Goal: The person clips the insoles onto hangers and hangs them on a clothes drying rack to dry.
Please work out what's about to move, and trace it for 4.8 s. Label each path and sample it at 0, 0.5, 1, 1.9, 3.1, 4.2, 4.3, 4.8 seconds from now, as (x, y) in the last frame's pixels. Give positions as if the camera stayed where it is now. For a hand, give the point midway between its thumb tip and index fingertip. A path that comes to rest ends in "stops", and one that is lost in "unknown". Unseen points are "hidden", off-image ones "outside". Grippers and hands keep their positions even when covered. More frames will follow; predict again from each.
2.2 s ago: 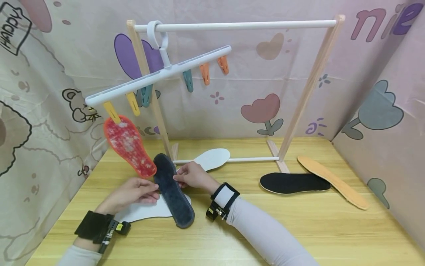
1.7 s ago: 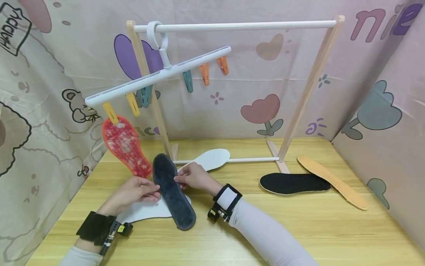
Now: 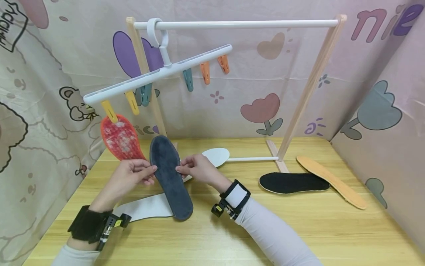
dark gray fuzzy insole: (170, 177) (167, 171) (164, 165) (158, 158) (147, 153) (147, 155) stops
left hand: (156, 172) (154, 166) (151, 159) (145, 154) (133, 150) stops
right hand: (180, 174) (177, 169) (174, 163) (169, 155) (140, 117) (130, 103) (130, 101) (127, 99)

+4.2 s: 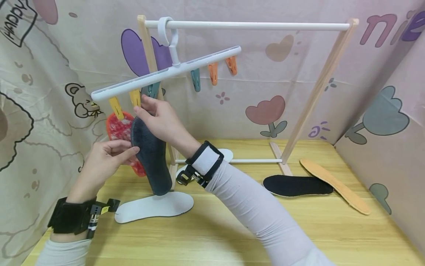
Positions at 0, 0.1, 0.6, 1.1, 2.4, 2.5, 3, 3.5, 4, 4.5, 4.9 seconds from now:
right hand: (138, 101) (137, 100) (134, 98) (131, 100) (132, 100) (132, 100) (132, 100) (132, 101) (133, 101) (136, 104) (141, 109)

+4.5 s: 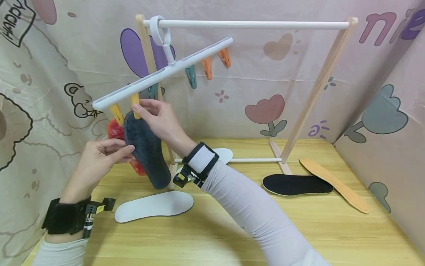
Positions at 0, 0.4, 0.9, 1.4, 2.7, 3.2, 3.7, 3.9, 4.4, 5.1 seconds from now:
dark gray fuzzy insole: (147, 149) (148, 147) (147, 145) (150, 142) stops
left hand: (133, 149) (133, 150) (133, 150) (137, 153) (154, 163) (160, 168) (165, 174) (168, 175) (170, 181) (168, 189)
right hand: (135, 103) (139, 109) (148, 116) (159, 124) (173, 151) (179, 170) (186, 188) (188, 194) (191, 209) (190, 218)

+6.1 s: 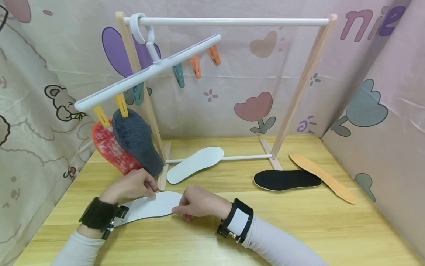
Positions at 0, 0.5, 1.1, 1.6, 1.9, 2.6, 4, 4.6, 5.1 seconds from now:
white insole: (146, 208) (146, 209) (144, 214) (144, 215) (146, 214) (155, 205) (165, 194) (171, 191) (174, 190)
left hand: (156, 198) (154, 200) (154, 202) (154, 201) (155, 200) (158, 192) (161, 183) (163, 182) (165, 183)
right hand: (179, 219) (179, 218) (179, 218) (181, 215) (182, 213) (182, 206) (183, 184) (184, 178) (186, 175)

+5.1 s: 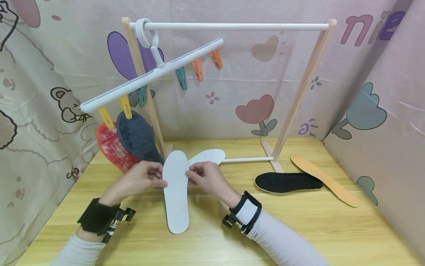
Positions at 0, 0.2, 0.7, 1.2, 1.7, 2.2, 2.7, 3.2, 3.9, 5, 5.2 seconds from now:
white insole: (176, 191) (177, 191) (176, 189) (172, 183) (168, 174) (159, 165) (156, 162) (152, 157) (155, 150) (157, 151) (159, 153)
left hand: (167, 184) (168, 184) (167, 179) (163, 174) (157, 167) (147, 159) (142, 156) (139, 151) (143, 144) (145, 144) (147, 146)
right hand: (187, 177) (187, 175) (188, 174) (183, 169) (178, 160) (166, 134) (158, 120) (153, 106) (143, 90) (145, 92) (147, 92)

